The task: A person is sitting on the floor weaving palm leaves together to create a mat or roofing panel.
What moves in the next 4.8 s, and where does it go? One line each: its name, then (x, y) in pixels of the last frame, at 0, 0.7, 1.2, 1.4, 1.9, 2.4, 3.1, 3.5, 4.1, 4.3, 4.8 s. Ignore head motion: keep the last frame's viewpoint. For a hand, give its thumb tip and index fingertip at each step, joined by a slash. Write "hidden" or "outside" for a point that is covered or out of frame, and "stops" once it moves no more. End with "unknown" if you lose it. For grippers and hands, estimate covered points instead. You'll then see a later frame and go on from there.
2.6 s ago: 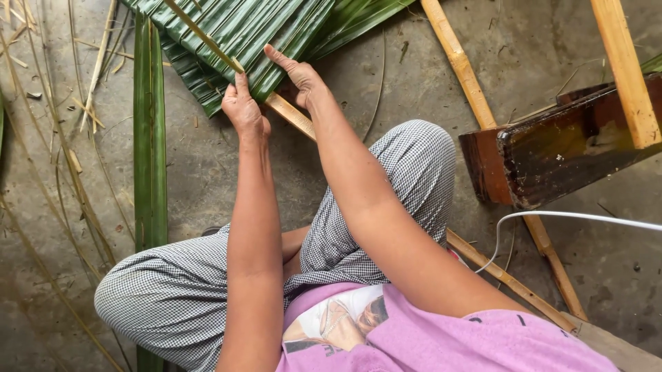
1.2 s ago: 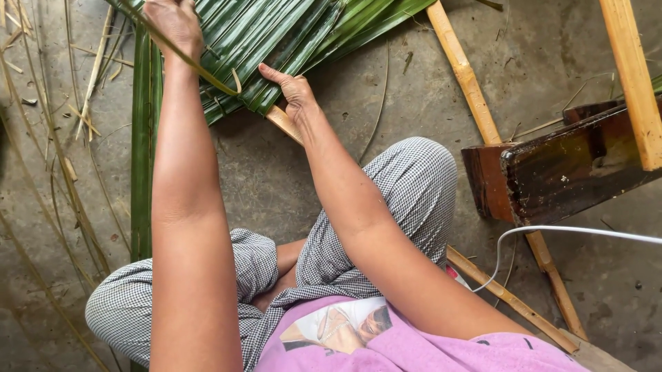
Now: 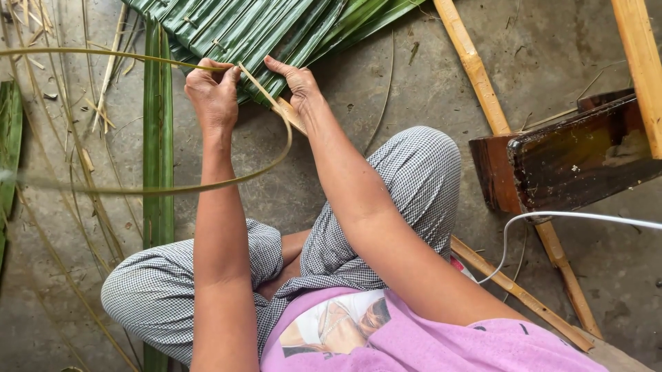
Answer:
stitched palm leaf panel on bamboo slat: (248, 36) (252, 38) (253, 38) (251, 36) (257, 31) (274, 19) (269, 19) (267, 15) (269, 16) stops
long thin stitching strip: (114, 189) (101, 130) (260, 123) (254, 151) (346, 124) (417, 85) (388, 89) (426, 98) (420, 99) (420, 98) (423, 92)
left hand: (237, 71)/(234, 69) (244, 70)/(243, 72) (246, 71)/(244, 74) (249, 73)/(247, 77) (256, 66)/(251, 70) (269, 65)/(262, 48) (236, 84)/(243, 67) (270, 83)/(269, 63) (281, 82)/(281, 66) (287, 78)/(283, 61) (286, 79)/(283, 60)
right hand: (267, 62)/(269, 65) (269, 62)/(270, 62) (269, 62)/(269, 63) (269, 64)/(269, 64) (279, 54)/(277, 58) (285, 34)/(281, 29) (284, 33)/(281, 36) (285, 32)/(284, 36) (284, 29)/(282, 35) (283, 33)/(282, 42) (285, 36)/(284, 44)

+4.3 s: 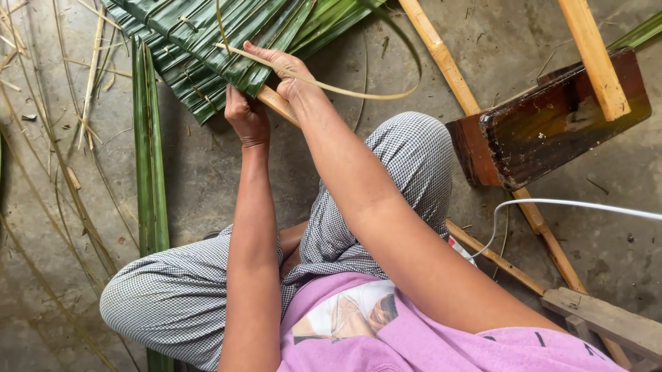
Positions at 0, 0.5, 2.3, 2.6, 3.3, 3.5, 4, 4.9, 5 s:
stitched palm leaf panel on bamboo slat: (230, 31) (232, 30) (211, 48) (210, 44) (223, 39) (223, 38) (213, 40) (220, 54) (221, 56)
long thin stitching strip: (388, 97) (390, 91) hidden (153, 38) (167, 50) (176, 53) (186, 42) (237, 61) (241, 61)
right hand: (246, 44)/(246, 53) (248, 47)/(248, 56) (235, 71)/(235, 72) (249, 50)/(264, 73) (251, 65)/(254, 68) (254, 68)/(257, 69) (271, 41)/(305, 36) (238, 85)/(235, 60) (241, 82)/(237, 64)

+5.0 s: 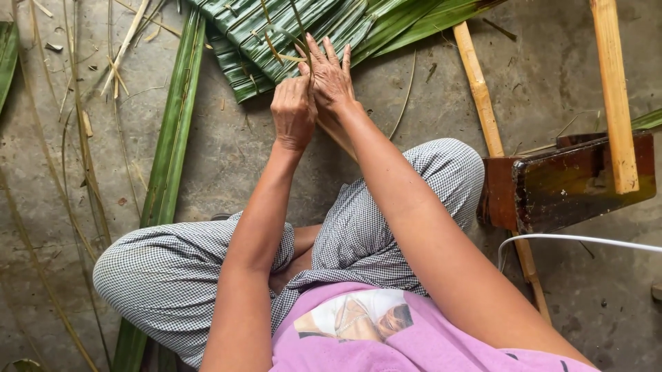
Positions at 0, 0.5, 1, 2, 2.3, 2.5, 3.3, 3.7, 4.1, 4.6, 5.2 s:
stitched palm leaf panel on bamboo slat: (292, 33) (294, 40) (294, 40) (292, 39) (293, 37) (292, 38) (290, 53) (299, 65) (282, 62) (306, 55) (315, 54)
long thin stitching strip: (300, 43) (390, 58) (353, 69) (371, 106) (381, 122) (383, 122) (357, 63) (360, 104) (337, 163) stops
left hand: (311, 85)/(309, 73) (389, 121)/(381, 90) (345, 100)/(349, 90) (364, 121)/(370, 108) (381, 132)/(387, 124) (383, 132)/(388, 124) (268, 147)/(257, 119) (139, 148)/(133, 139) (154, 144)/(147, 137) (146, 142)/(140, 136) outside
right hand: (300, 63)/(298, 45) (306, 64)/(306, 37) (305, 64)/(297, 42) (306, 61)/(298, 39) (308, 58)/(299, 37) (307, 58)/(297, 38) (307, 62)/(297, 40) (345, 95)/(355, 75) (310, 136)/(319, 128) (320, 119)/(327, 111) (314, 122)/(335, 96)

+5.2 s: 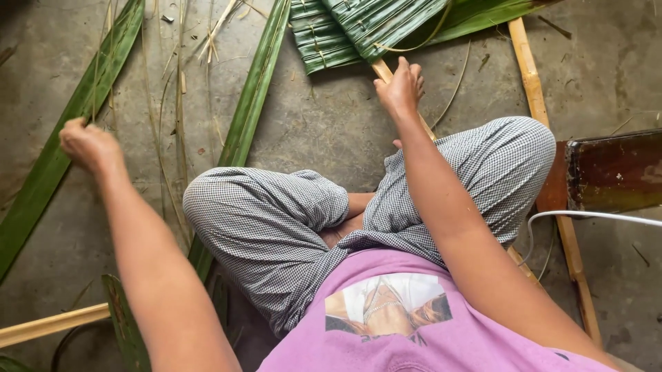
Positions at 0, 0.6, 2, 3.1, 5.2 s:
broad green palm leaf: (62, 150) (62, 150) (18, 142) (225, 156) hidden
left hand: (86, 128)/(88, 118) (160, 146)/(148, 123) (37, 122)/(33, 120) (275, 110)/(257, 85) unknown
right hand: (377, 81)/(400, 58) (373, 84)/(387, 56) (371, 87)/(379, 63) (363, 83)/(362, 75) (349, 81)/(351, 64)

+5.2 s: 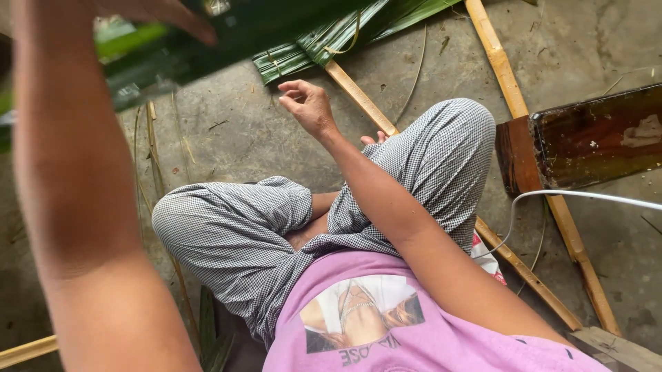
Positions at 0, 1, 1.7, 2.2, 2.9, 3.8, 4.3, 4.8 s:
broad green palm leaf: hidden (220, 115) (223, 113) (223, 130) (240, 154) (255, 162) stops
long ribbed palm leaf: hidden (245, 94) (230, 105) (227, 130) (236, 166) (233, 185) stops
bundle of loose palm leaves: hidden hidden hidden hidden hidden hidden (76, 219) (146, 166)
right hand: (281, 102)/(279, 85) (282, 101)/(274, 97) (303, 75)/(294, 77) (314, 84)/(309, 87) (328, 123)/(342, 133) (327, 128)/(347, 149) (330, 128)/(346, 144) (325, 129)/(332, 136)

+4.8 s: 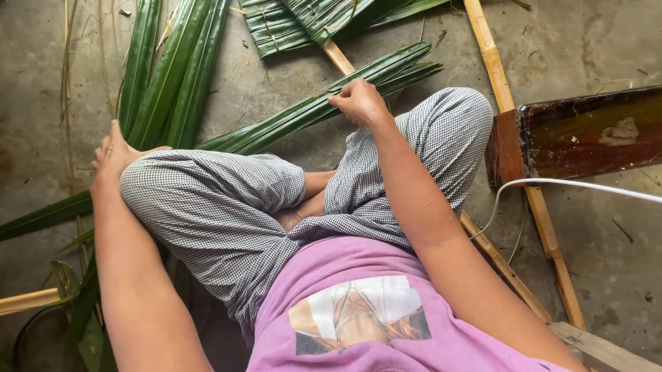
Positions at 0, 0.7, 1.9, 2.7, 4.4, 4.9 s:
bundle of loose palm leaves: (160, 114) (172, 106) (200, 116) stops
tapered glossy palm leaf: hidden (155, 105) (134, 131) (114, 134) (169, 118) (184, 20)
left hand: (169, 154)/(114, 122) (158, 153)/(134, 140) (135, 180)/(111, 165) (102, 191)/(75, 166) unknown
right hand: (334, 101)/(340, 110) (327, 109)/(335, 111) (319, 112)/(324, 111) (318, 111)/(324, 111) (319, 76)/(307, 81) (336, 56)/(326, 50)

